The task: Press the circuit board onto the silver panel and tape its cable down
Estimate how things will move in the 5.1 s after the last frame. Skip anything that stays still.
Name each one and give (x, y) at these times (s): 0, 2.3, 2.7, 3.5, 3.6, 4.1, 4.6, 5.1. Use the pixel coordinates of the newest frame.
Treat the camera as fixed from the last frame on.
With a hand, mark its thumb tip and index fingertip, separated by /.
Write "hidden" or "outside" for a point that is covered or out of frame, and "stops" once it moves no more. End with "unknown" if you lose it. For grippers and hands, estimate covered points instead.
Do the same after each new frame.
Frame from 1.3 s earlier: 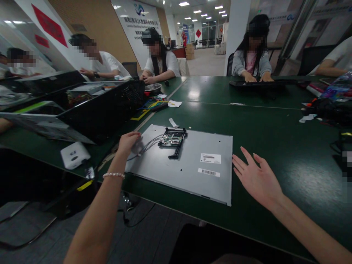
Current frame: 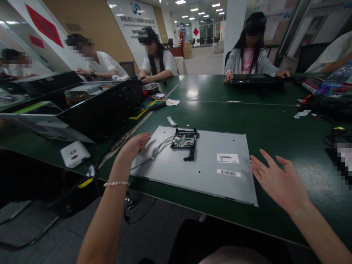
silver panel: (196, 162) (248, 168) stops
circuit board in black bracket with cable: (185, 140) (235, 149) (235, 149) (237, 150) (241, 151) (248, 158) (244, 157) (244, 155)
left hand: (149, 138)/(151, 136) (193, 146)/(185, 138) (205, 150)/(194, 135) (230, 161)/(233, 135) (233, 164)/(237, 136) (240, 171)/(239, 140) (229, 174)/(227, 146) (235, 167)/(235, 135)
right hand: (275, 157)/(261, 149) (334, 176)/(322, 167) (316, 171)/(321, 154) (245, 162)/(242, 128) (249, 164)/(246, 130) (257, 168)/(256, 138) (263, 161)/(258, 144) (253, 163)/(253, 137)

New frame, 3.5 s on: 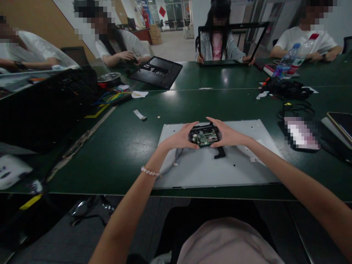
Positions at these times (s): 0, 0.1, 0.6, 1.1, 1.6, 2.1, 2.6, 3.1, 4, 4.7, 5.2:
circuit board in black bracket with cable: (205, 136) (208, 137) (214, 142) stops
long white tape strip: (139, 114) (139, 114) (139, 114) (139, 114) (139, 114) (139, 114) (139, 114) (139, 114) (136, 114) (131, 119) (130, 117)
small white tape piece: hidden hidden hidden hidden hidden hidden hidden hidden hidden (136, 123) (151, 120)
left hand: (198, 149)/(201, 123) (201, 150)/(204, 124) (207, 156)/(206, 127) (198, 160)/(197, 135) (203, 153)/(202, 123) (202, 153)/(201, 123) (178, 129)/(176, 116) (141, 121)/(142, 119) (139, 119)/(141, 120) (125, 128)/(130, 125) (137, 125)/(140, 126)
right hand: (212, 147)/(207, 115) (215, 148)/(210, 117) (222, 150)/(219, 123) (228, 143)/(224, 128) (220, 146)/(218, 122) (219, 148)/(217, 125) (224, 138)/(223, 121) (226, 133)/(224, 120) (226, 135)/(222, 123) (226, 136)/(221, 125) (225, 137)/(221, 125)

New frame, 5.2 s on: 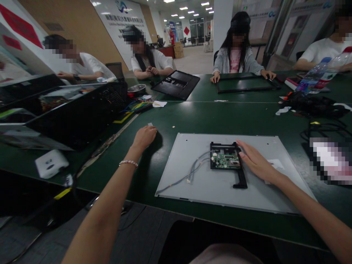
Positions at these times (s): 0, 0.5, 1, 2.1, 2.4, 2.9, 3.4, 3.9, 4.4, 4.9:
long white tape strip: (150, 125) (153, 127) (153, 127) (153, 127) (153, 127) (153, 127) (151, 128) (154, 129) (191, 162) (198, 169)
small white tape piece: (168, 129) (184, 127) (230, 142) hidden hidden (229, 143) stops
left hand: (156, 133)/(158, 134) (182, 131)/(184, 130) (224, 144)/(224, 145) (228, 147)/(227, 149) (228, 146)/(228, 147) (213, 138)/(215, 135) (154, 136)/(155, 129) (154, 133)/(155, 132) (193, 175)/(198, 173) (202, 180)/(203, 178)
right hand: (240, 154)/(235, 141) (241, 154)/(238, 138) (234, 169)/(234, 142) (234, 167)/(236, 140) (234, 167)/(236, 140) (237, 162)/(241, 137) (242, 153)/(244, 135) (243, 153)/(245, 135) (240, 158)/(238, 139) (237, 162)/(235, 142)

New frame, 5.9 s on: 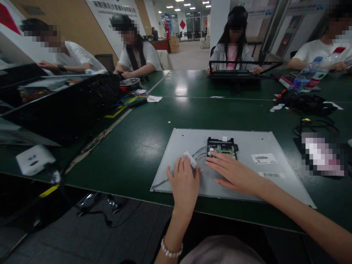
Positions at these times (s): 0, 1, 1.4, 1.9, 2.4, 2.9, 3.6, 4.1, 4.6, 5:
silver panel: (225, 164) (225, 164) (225, 164) (225, 164) (223, 163) (221, 163) (212, 162) (193, 161) (183, 158) (176, 156)
circuit board in black bracket with cable: (222, 151) (222, 151) (222, 151) (222, 151) (221, 152) (221, 153) (211, 152) (191, 150) (180, 148) (173, 147)
long white tape strip: (191, 160) (191, 160) (191, 160) (191, 159) (191, 159) (193, 159) (181, 156) (161, 157) (151, 154) (145, 152)
small white tape piece: (225, 139) (225, 139) (225, 139) (225, 139) (224, 138) (224, 138) (215, 137) (198, 137) (189, 135) (183, 134)
left hand: (195, 168)/(191, 160) (192, 168)/(192, 159) (193, 168)/(194, 161) (193, 168)/(193, 159) (195, 168)/(192, 158) (194, 167)/(192, 156) (196, 171)/(195, 157) (197, 173)/(195, 158) (199, 174)/(199, 161) (201, 174)/(202, 162)
right hand: (216, 180)/(206, 166) (204, 189)/(196, 175) (204, 190)/(196, 176) (204, 191)/(196, 178) (272, 162)/(266, 150) (289, 166)/(288, 155) (276, 168)/(274, 157) (242, 194)/(237, 172) (229, 196)/(220, 172) (221, 191)/(212, 171)

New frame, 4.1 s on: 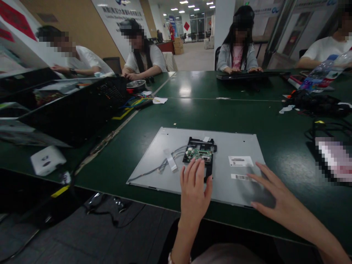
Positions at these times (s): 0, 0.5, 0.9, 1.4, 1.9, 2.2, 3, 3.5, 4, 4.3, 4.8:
silver panel: (201, 164) (191, 161) (184, 158) (176, 156) (172, 155) (167, 153) (164, 152) stops
circuit board in black bracket with cable: (199, 153) (188, 150) (182, 149) (173, 147) (169, 146) (163, 144) (164, 140) (161, 144) (155, 133) (158, 136) (157, 137)
long white tape strip: (171, 160) (160, 156) (154, 154) (146, 151) (142, 151) (137, 150) (133, 148) (134, 148) (133, 142) (133, 144) hidden
small white tape piece: (206, 139) (197, 137) (190, 136) (182, 134) (179, 133) (174, 133) (172, 132) (171, 131) (163, 123) stops
left hand: (207, 177)/(205, 162) (209, 178)/(209, 164) (211, 178)/(212, 166) (212, 178)/(213, 167) (210, 178)/(213, 167) (210, 178)/(213, 166) (173, 143)/(175, 137) (171, 153)/(166, 143) (163, 138)/(161, 132) (164, 144)/(161, 135) (137, 147)/(137, 145)
right hand: (254, 200)/(248, 177) (240, 202)/(230, 176) (232, 196)/(221, 175) (217, 198)/(210, 173) (213, 192)/(206, 177) (207, 191)/(198, 169) (196, 194)/(189, 173) unknown

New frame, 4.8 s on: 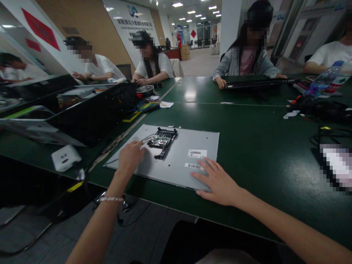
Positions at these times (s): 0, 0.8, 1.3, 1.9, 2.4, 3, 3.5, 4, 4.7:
left hand: (145, 148)/(144, 146) (161, 123)/(161, 126) (171, 126)/(168, 126) (166, 121)/(167, 121) (157, 125)/(161, 124) (158, 125)/(160, 121) (158, 127)/(163, 123) (163, 128)/(169, 127) (171, 128)/(174, 127)

